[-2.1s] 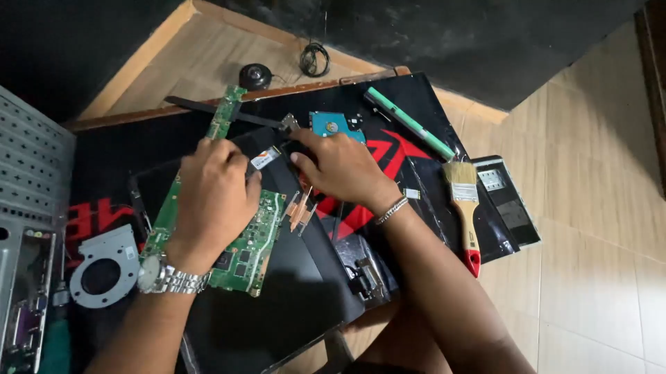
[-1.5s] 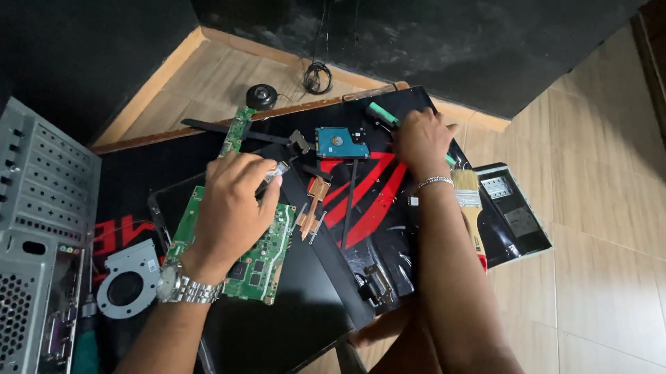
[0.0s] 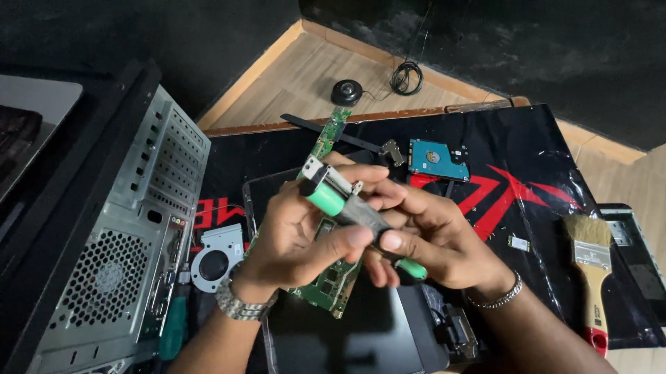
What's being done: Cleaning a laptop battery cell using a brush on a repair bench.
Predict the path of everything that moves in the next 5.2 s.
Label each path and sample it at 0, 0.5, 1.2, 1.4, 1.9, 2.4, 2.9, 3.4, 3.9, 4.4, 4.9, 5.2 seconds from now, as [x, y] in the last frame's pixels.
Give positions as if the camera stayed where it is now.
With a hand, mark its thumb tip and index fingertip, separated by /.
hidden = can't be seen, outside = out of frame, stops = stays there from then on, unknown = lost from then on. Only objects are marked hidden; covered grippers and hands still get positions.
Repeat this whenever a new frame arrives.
green laptop battery cell pack: [359, 220] [339, 192] [331, 192] [328, 193] [328, 195] [332, 199] [336, 188] [338, 190] [326, 160] [357, 234] [365, 233] [358, 234]
left hand: [365, 232]/[383, 174] [328, 174]/[328, 167] [307, 171]/[329, 178] [304, 173]/[327, 181] [304, 174]/[328, 184] [299, 170]/[321, 180] [337, 176]/[329, 173] [341, 180]/[333, 178] [371, 208]/[321, 129] [395, 329]/[353, 149] [370, 337]/[396, 172] [354, 317]/[383, 208]
right hand: [387, 241]/[357, 183] [362, 243]/[350, 244] [357, 236]/[353, 206] [357, 238]/[351, 207] [355, 243]/[352, 210] [348, 249]/[348, 207] [365, 242]/[369, 213] [367, 244]/[372, 216] [385, 209]/[377, 201] [394, 242]/[372, 246] [405, 236]/[389, 253] [411, 219]/[369, 247]

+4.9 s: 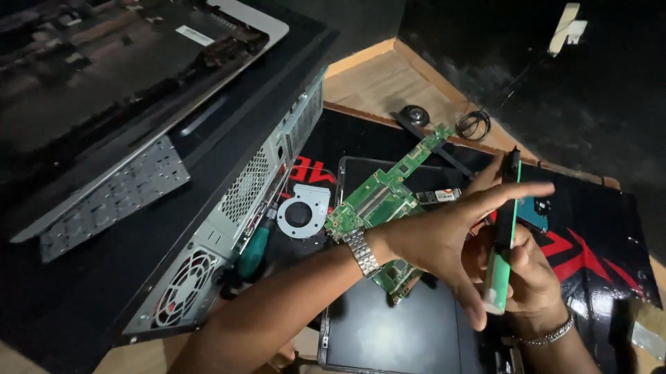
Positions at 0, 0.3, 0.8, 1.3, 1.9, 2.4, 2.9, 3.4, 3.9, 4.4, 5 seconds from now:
green laptop battery cell pack: [505, 231] [502, 229] [507, 239] [515, 247] [512, 221] [513, 218] [528, 210] [519, 204] [514, 216] [513, 228] [526, 232]
wooden paintbrush with red tip: hidden hidden hidden hidden hidden [655, 370] outside outside [629, 243] [624, 275] [614, 258]
left hand: [478, 318]/[550, 191] [477, 294]/[522, 218] [473, 297]/[524, 228] [500, 332]/[562, 225] [508, 226]/[527, 211] [452, 237]/[532, 209] [464, 216]/[548, 204] [490, 229]/[529, 198] [503, 292]/[520, 213] [492, 301]/[525, 214] [494, 286]/[532, 157]
right hand: [521, 250]/[486, 262] [535, 237]/[471, 249] [480, 247]/[509, 216] [504, 245]/[507, 225] [648, 276]/[650, 263] [630, 360]/outside outside [660, 229]/[627, 179] [564, 237]/[564, 190] [539, 285]/[539, 251] [532, 247]/[531, 219]

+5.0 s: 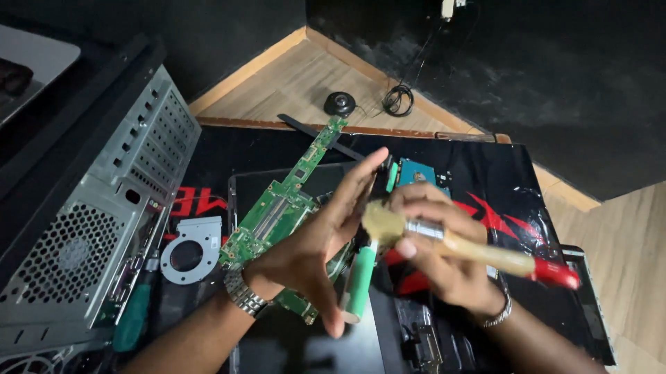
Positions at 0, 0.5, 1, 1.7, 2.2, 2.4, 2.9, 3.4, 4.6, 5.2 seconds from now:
green laptop battery cell pack: [371, 241] [359, 224] [363, 235] [360, 238] [336, 233] [319, 221] [315, 201] [316, 206] [308, 208] [325, 225]
wooden paintbrush with red tip: [463, 245] [474, 224] [475, 234] [454, 271] [470, 253] [477, 250] [495, 216] [498, 217] [500, 234] [526, 222]
left hand: [325, 324]/[380, 149] [359, 228]/[391, 158] [385, 238]/[385, 164] [386, 237]/[394, 172] [387, 217]/[386, 181] [377, 212]/[372, 179] [350, 194]/[355, 180] [362, 206]/[364, 193] [363, 206]/[366, 186] [385, 225]/[394, 210]
right hand: [400, 245]/[396, 214] [413, 202]/[412, 181] [421, 203]/[420, 192] [417, 246]/[412, 233] [416, 214]/[414, 209] [414, 217]/[414, 209] [434, 208]/[423, 186] [433, 203]/[424, 186] [423, 205]/[433, 214] [444, 191]/[445, 179]

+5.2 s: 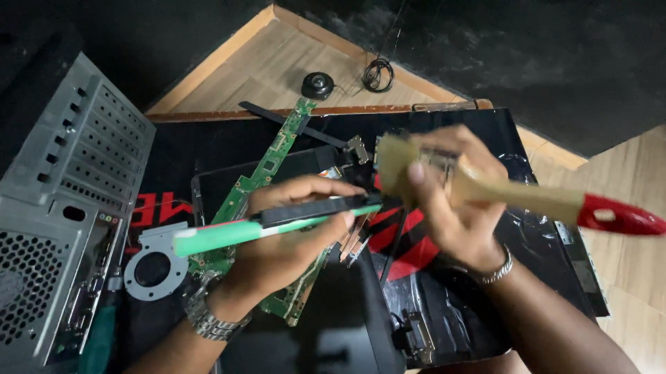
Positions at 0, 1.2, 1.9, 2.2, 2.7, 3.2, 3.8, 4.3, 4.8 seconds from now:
green laptop battery cell pack: [286, 221] [283, 205] [358, 172] [360, 171] [366, 174] [357, 160] [352, 199] [350, 194] [352, 179]
wooden paintbrush with red tip: [505, 192] [471, 214] [455, 219] [475, 180] [471, 167] [473, 204] [428, 258] [463, 194] [372, 316]
left hand: [352, 213]/[362, 195] [349, 207]/[323, 164] [334, 201]/[353, 150] [347, 211]/[359, 150] [357, 217]/[362, 162] [335, 200]/[359, 153] [337, 214]/[347, 247] [332, 190]/[364, 178] [330, 185]/[353, 175]
right hand: [413, 168]/[415, 154] [387, 192]/[386, 179] [380, 224]/[393, 182] [395, 182]/[400, 163] [412, 162]/[407, 150] [417, 163]/[401, 169] [386, 220]/[376, 209] [400, 172]/[413, 167] [345, 284]/[335, 258]

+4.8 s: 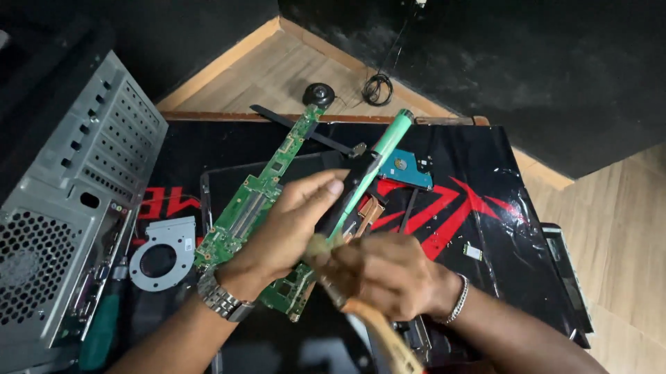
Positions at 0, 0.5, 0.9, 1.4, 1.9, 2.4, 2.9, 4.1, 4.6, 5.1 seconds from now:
green laptop battery cell pack: [360, 184] [360, 198] [358, 198] [349, 196] [362, 181] [335, 178] [343, 180] [327, 169] [354, 196] [360, 198]
wooden paintbrush with red tip: [373, 317] [441, 254] [466, 203] [463, 208] [433, 236] [384, 315] [390, 306] [394, 298] [453, 229] [489, 190]
left hand: [340, 187]/[360, 180] [357, 197]/[375, 197] [360, 210]/[371, 212] [346, 206]/[352, 214] [354, 224]/[375, 179] [318, 169]/[348, 192] [334, 182]/[359, 168] [315, 167]/[345, 162] [349, 195]/[377, 177] [366, 234]/[380, 177]
right hand: [348, 285]/[339, 260] [369, 242]/[362, 216] [405, 181]/[405, 170] [400, 195]/[410, 186] [406, 180]/[405, 183] [347, 296]/[335, 268] [367, 290]/[340, 248] [347, 277]/[334, 258] [380, 203]/[383, 201] [410, 170]/[422, 183]

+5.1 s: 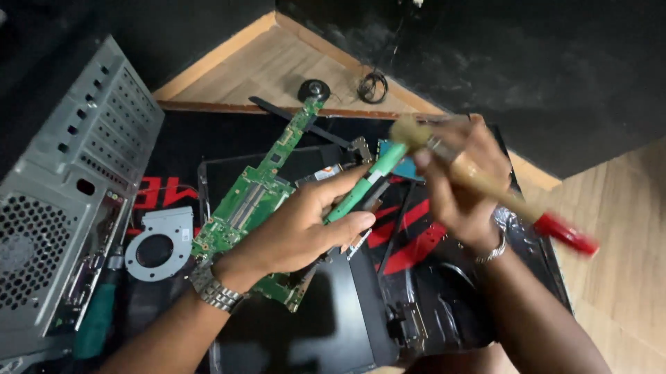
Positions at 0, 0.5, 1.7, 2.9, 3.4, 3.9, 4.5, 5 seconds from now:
green laptop battery cell pack: [362, 190] [348, 195] [350, 203] [298, 158] [318, 177] [331, 187] [343, 165] [348, 180]
wooden paintbrush with red tip: [487, 184] [472, 143] [481, 144] [435, 159] [421, 251] [400, 272] [418, 237] [425, 220]
left hand: [368, 225]/[381, 170] [363, 218]/[353, 197] [370, 226]/[362, 196] [342, 179]/[339, 153] [318, 156]/[336, 137] [335, 168]/[359, 147] [343, 142]/[359, 114] [348, 160]/[371, 138]
right hand: [411, 163]/[422, 177] [415, 155]/[421, 173] [421, 162]/[420, 144] [393, 161]/[399, 166] [350, 268]/[338, 238] [351, 263]/[335, 237] [368, 236]/[355, 230] [359, 223]/[357, 215]

